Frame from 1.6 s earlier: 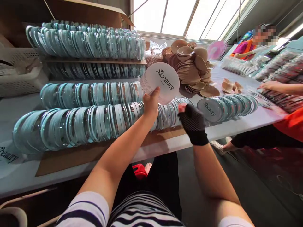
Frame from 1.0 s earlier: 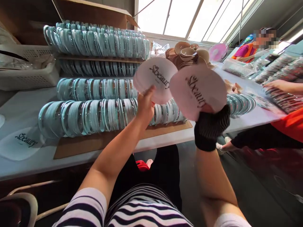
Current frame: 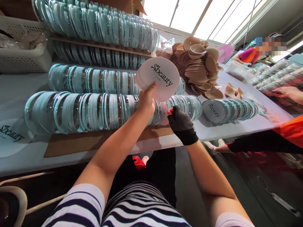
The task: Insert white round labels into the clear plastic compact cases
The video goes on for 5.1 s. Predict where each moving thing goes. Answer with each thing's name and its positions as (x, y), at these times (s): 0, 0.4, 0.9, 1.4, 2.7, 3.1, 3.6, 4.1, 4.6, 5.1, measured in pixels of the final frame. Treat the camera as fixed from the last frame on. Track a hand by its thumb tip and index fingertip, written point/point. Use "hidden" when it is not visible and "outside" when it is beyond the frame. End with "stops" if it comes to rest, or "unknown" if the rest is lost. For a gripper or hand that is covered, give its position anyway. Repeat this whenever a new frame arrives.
stack of white round labels: (158, 79) (157, 80) (155, 81) (143, 71) (142, 78) (141, 74) (145, 77) (137, 77) (143, 83) (145, 87)
white round Sbeauty label: hidden hidden (162, 81) (170, 130) hidden hidden hidden hidden hidden hidden
white round Sbeauty label: hidden hidden hidden hidden hidden hidden hidden hidden (151, 85) (163, 90)
left hand: (156, 81)/(149, 76) (156, 82)/(151, 77) (158, 86)/(154, 84) (142, 73)/(135, 67) (139, 79)/(134, 73) (139, 74)/(133, 70) (146, 78)/(140, 73) (137, 80)/(132, 74) (149, 90)/(143, 87) (147, 94)/(145, 90)
right hand: (170, 112)/(170, 112) (163, 121)/(157, 122) (171, 95)/(178, 76) (178, 138)/(179, 127) (147, 119)/(144, 118) (148, 117)/(152, 123) (152, 112)/(156, 118) (148, 119)/(151, 108) (169, 92)/(175, 74) (184, 96)/(189, 87)

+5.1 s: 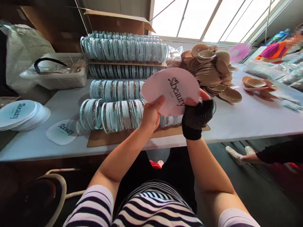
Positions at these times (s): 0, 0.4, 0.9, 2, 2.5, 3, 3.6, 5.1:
stack of white round labels: (161, 91) (143, 80) (145, 83) (145, 82) (143, 82) (127, 79) (128, 81) (125, 78)
white round Sbeauty label: (176, 91) (170, 123) (160, 115) hidden hidden hidden hidden hidden
white round Sbeauty label: hidden hidden hidden hidden (148, 82) (164, 107) (145, 116) hidden
left hand: (163, 95)/(161, 93) (140, 79)/(136, 77) (141, 81)/(137, 78) (141, 85)/(138, 81) (144, 86)/(141, 82) (127, 79)/(122, 73) (127, 82)/(123, 77) (130, 84)/(127, 79)
right hand: (194, 95)/(198, 88) (179, 125)/(178, 117) (160, 112)/(163, 105) (154, 121)/(154, 121) (160, 89)/(163, 76) (172, 111)/(175, 105) (148, 112)/(149, 109) (144, 89)/(145, 81)

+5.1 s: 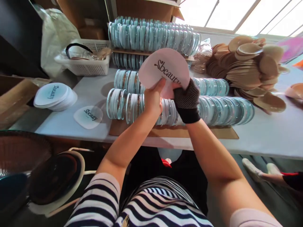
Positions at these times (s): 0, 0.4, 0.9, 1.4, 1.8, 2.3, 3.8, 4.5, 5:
stack of white round labels: (159, 72) (142, 73) (140, 75) (138, 76) (139, 77) (143, 77) (123, 73) (121, 73) (118, 72)
white round Sbeauty label: (168, 73) (167, 128) (152, 113) hidden hidden hidden hidden hidden hidden
white round Sbeauty label: hidden hidden hidden hidden hidden (148, 75) (138, 113) hidden hidden
left hand: (163, 79)/(159, 73) (142, 73)/(134, 65) (139, 77)/(135, 71) (138, 77)/(135, 72) (138, 77)/(135, 72) (145, 79)/(142, 72) (122, 71)/(122, 67) (122, 71)/(119, 67) (120, 74)/(116, 66)
right hand: (177, 86)/(179, 77) (175, 134)/(175, 120) (156, 112)/(157, 111) (156, 108)/(155, 109) (151, 119)/(152, 118) (172, 85)/(175, 75) (141, 111)/(145, 106) (129, 118)/(130, 117) (126, 115)/(132, 120)

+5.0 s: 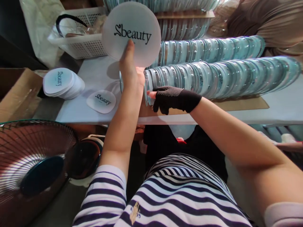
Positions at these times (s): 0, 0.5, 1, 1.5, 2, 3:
stack of white round labels: (131, 36) (141, 38) (135, 26) (82, 35) (50, 80) (50, 80)
white round Sbeauty label: hidden hidden (156, 32) (199, 31) (165, 75) (137, 85)
left hand: (132, 40)/(123, 33) (136, 51)/(142, 50) (152, 39)/(146, 41) (91, 39)/(82, 35) (104, 93)/(88, 87) (129, 73)/(134, 66)

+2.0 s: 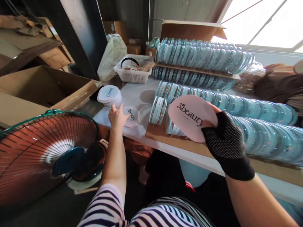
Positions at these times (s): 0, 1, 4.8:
row of clear plastic compact cases: (230, 132) (230, 132) outside
white round Sbeauty label: (193, 117) (165, 116) hidden
left hand: (135, 112)/(125, 103) (160, 103)/(164, 100) outside
right hand: (205, 120)/(205, 104) (168, 120)/(170, 105) outside

